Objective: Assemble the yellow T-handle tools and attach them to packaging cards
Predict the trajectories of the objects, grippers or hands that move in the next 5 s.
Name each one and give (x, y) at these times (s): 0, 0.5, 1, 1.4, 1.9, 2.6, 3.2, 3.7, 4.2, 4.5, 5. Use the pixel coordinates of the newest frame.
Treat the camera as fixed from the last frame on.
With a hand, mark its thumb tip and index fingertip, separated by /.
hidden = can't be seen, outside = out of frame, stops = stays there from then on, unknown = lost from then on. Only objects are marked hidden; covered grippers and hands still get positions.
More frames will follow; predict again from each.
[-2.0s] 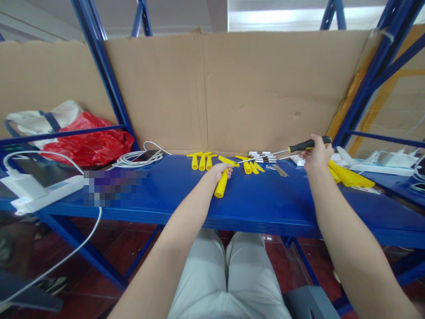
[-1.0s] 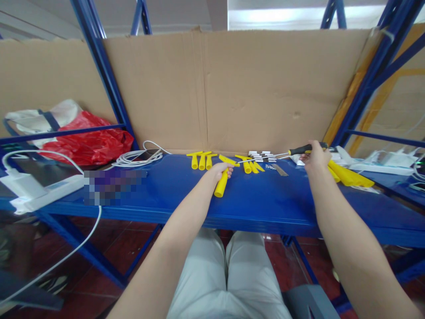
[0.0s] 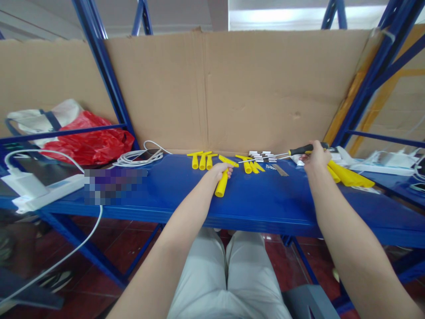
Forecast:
black and yellow screwdriver: (294, 152) (293, 152) (294, 151) (293, 153) (293, 158) (287, 150) (286, 149) (285, 146) stops
right hand: (310, 143)/(315, 144) (309, 143)/(315, 143) (309, 143)/(314, 144) (308, 144)/(315, 145) (306, 151)/(313, 153) (312, 141)/(306, 143) (310, 132)/(305, 139) (311, 135)/(304, 139) (315, 136)/(307, 140) stops

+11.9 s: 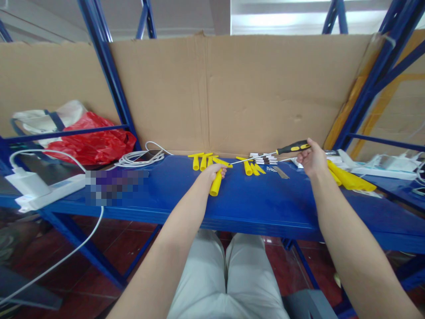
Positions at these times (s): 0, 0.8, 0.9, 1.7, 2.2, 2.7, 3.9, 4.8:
black and yellow screwdriver: (281, 151) (281, 149) (281, 149) (261, 124) (263, 129) (272, 136) (278, 148) (278, 147)

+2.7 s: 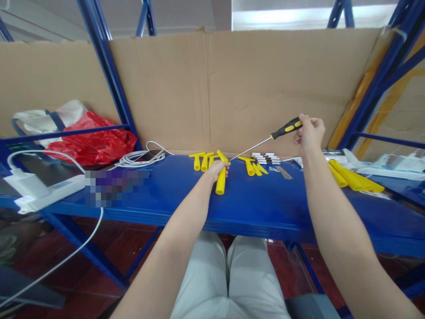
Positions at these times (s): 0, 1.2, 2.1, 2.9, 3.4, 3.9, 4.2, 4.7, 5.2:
black and yellow screwdriver: (276, 135) (281, 147) (281, 147) (282, 146) (282, 144) (283, 146) (283, 149) (276, 154) (270, 160)
left hand: (229, 165)/(228, 164) (229, 164)/(227, 162) (230, 164)/(226, 161) (230, 164)/(226, 162) (229, 164)/(226, 162) (229, 164)/(226, 163) (230, 165)/(226, 163) (230, 164)/(229, 162) (224, 165)/(222, 158)
right hand: (301, 116)/(310, 120) (303, 133)/(309, 142) (309, 129)/(311, 143) (311, 130)/(309, 143) (312, 127)/(308, 144) (312, 128)/(311, 145) (307, 131)/(307, 144) unknown

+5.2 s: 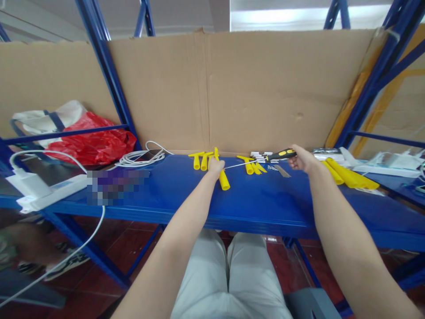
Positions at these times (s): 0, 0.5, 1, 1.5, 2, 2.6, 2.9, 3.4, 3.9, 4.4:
yellow T-handle tool: (222, 174) (227, 175) (229, 178) (231, 179) (233, 180) stops
black and yellow screwdriver: (268, 159) (262, 177) stops
left hand: (224, 164)/(222, 157) (229, 168)/(225, 154) (235, 170)/(234, 158) (236, 171)/(237, 158) (241, 171)/(243, 159) (243, 169)/(251, 160) (243, 170)/(249, 159) (243, 169)/(250, 159) (242, 173)/(249, 159) (241, 171)/(247, 156)
right hand: (283, 148)/(286, 155) (277, 180)/(284, 175) (273, 171)/(272, 168) (263, 169)/(264, 169) (267, 168)/(267, 168) (250, 160)/(252, 162) (252, 160)/(252, 163) (248, 159)/(252, 159) (249, 160)/(252, 161) (264, 157)/(263, 157)

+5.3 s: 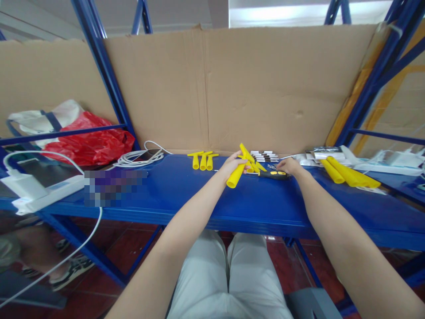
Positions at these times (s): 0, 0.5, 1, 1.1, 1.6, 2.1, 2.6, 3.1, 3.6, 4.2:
yellow T-handle tool: (238, 170) (240, 171) (240, 172) (240, 172) (240, 172) (241, 175) (240, 177) (240, 179) (240, 179) (236, 172)
left hand: (248, 161)/(243, 150) (249, 163)/(246, 151) (251, 164)/(247, 152) (250, 164)/(247, 153) (250, 164)/(247, 153) (253, 167)/(254, 155) (253, 169)/(255, 157) (252, 172)/(252, 158) (251, 171)/(251, 156) (242, 162)/(238, 151)
right hand: (277, 170)/(276, 171) (278, 171)/(277, 173) (276, 170)/(274, 172) (278, 170)/(274, 172) (277, 167)/(277, 170) (253, 156)/(259, 152) (252, 157)/(257, 152) (252, 157)/(253, 153) (250, 156)/(252, 151) (257, 163)/(260, 156)

